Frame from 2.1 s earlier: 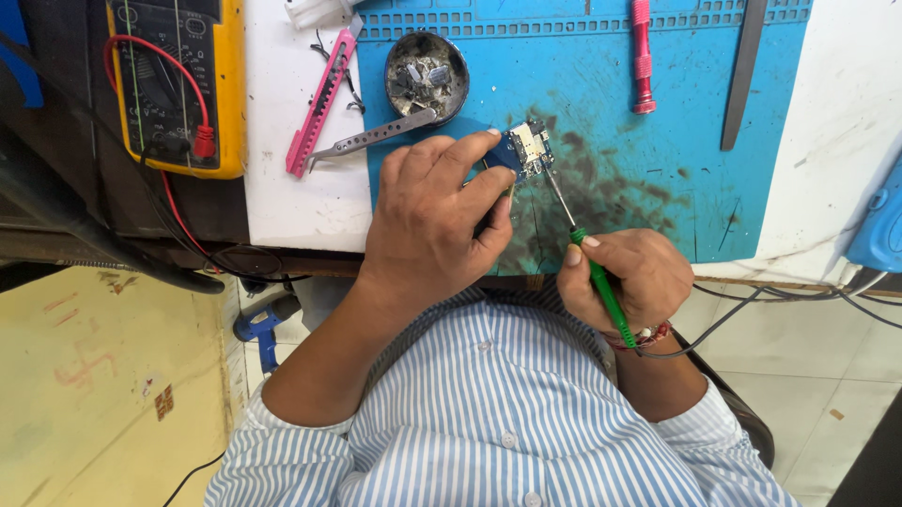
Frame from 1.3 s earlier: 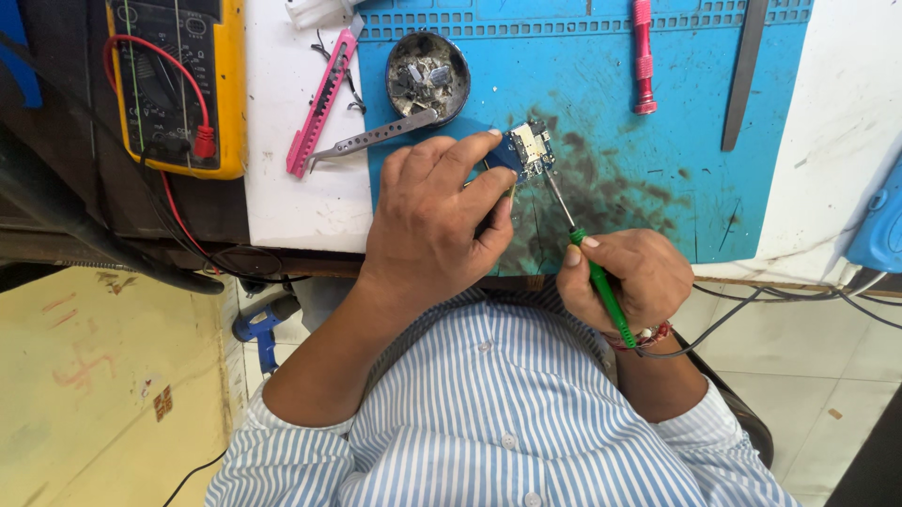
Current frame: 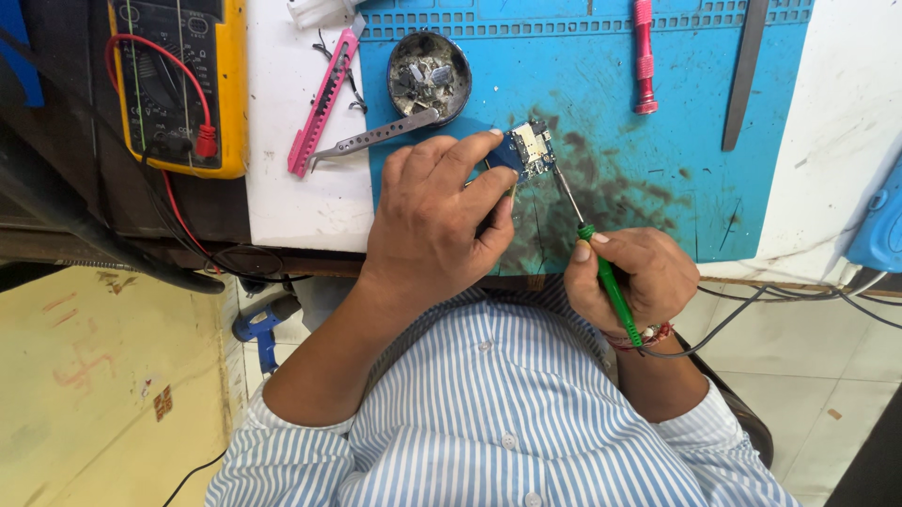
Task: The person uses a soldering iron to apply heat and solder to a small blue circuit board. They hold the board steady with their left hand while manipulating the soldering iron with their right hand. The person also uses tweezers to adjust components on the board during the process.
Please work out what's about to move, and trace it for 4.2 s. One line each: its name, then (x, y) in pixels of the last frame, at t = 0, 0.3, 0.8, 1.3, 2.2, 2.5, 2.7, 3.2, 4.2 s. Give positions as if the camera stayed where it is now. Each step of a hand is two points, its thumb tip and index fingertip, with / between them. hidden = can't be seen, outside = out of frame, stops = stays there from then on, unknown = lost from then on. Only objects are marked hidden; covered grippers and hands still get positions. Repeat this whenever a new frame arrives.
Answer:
right hand: (586, 238)/(604, 241) (585, 245)/(602, 249) (581, 245)/(597, 248) (581, 245)/(600, 251) (580, 245)/(597, 248) (576, 248)/(591, 252) (577, 248)/(590, 251) (571, 247)/(586, 251) (572, 243)/(589, 248)

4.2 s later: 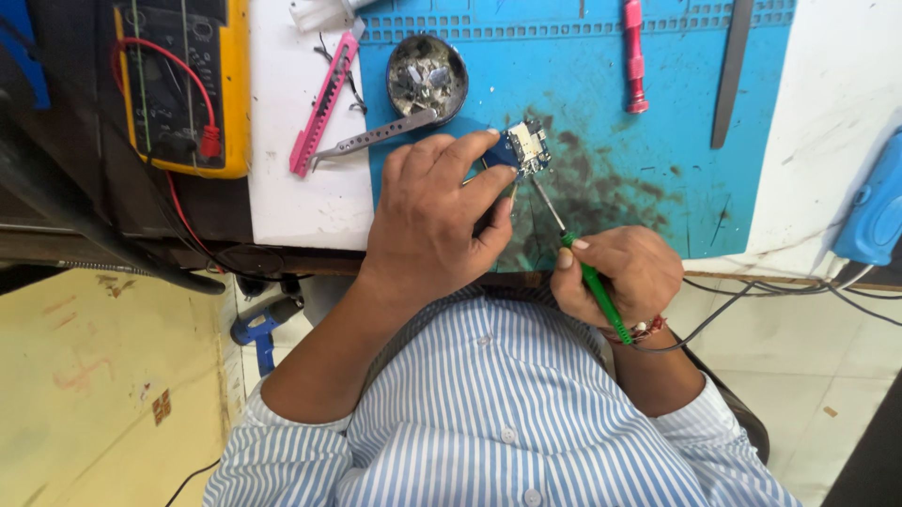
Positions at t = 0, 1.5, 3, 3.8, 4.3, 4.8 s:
green-handled soldering iron: (582, 261) (637, 229) (626, 234) stops
left hand: (505, 204)/(504, 172) (519, 220)/(530, 165) (518, 209)/(529, 167) stops
right hand: (568, 241)/(585, 247) (619, 217)/(633, 211) (607, 219)/(621, 213) stops

